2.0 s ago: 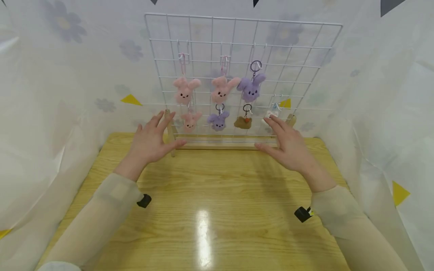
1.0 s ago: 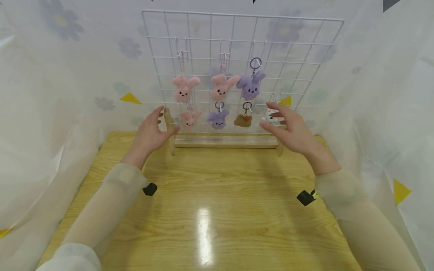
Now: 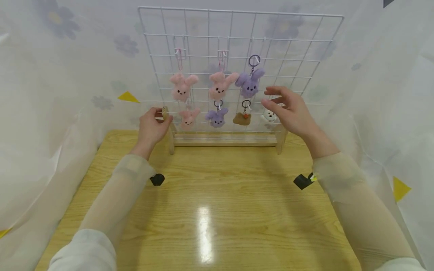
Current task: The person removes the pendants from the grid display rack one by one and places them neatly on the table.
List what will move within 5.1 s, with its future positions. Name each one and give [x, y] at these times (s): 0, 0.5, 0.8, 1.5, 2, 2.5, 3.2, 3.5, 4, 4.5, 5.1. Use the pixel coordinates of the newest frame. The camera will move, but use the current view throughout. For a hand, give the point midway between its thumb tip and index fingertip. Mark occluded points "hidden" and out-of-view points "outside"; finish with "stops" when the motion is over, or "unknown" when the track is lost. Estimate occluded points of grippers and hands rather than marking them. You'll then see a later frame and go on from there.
right hand: [266, 95] [264, 89] [263, 85] [262, 75] [261, 67] [259, 65] [258, 62] [258, 62] [259, 61] [261, 62] [264, 64]

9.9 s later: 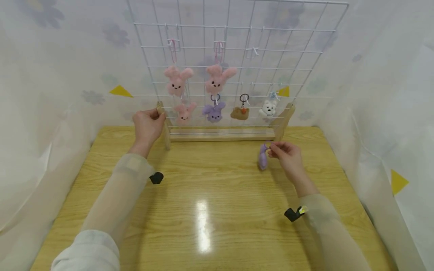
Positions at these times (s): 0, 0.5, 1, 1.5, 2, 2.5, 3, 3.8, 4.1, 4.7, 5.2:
right hand: [273, 146] [269, 144] [268, 143] [263, 142] [263, 139] [256, 131] [247, 116] [240, 90] [238, 85] [227, 67] [222, 57]

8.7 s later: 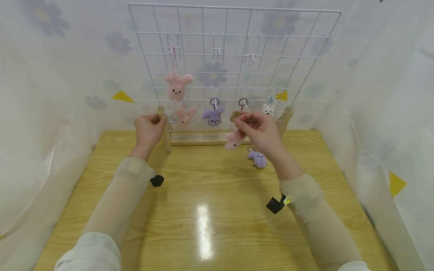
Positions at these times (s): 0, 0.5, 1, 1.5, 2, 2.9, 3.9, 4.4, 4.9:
large pink plush bunny pendant: [233, 140] [236, 151] [238, 156] [238, 162] [238, 167] [234, 165] [229, 163] stops
right hand: [238, 123] [241, 137] [242, 144] [242, 150] [241, 155] [236, 145] [230, 146] [233, 142] [232, 137]

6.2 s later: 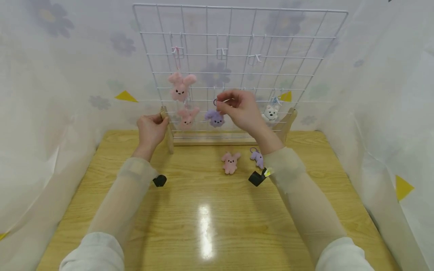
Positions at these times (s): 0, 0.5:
right hand: [218, 102] [216, 91]

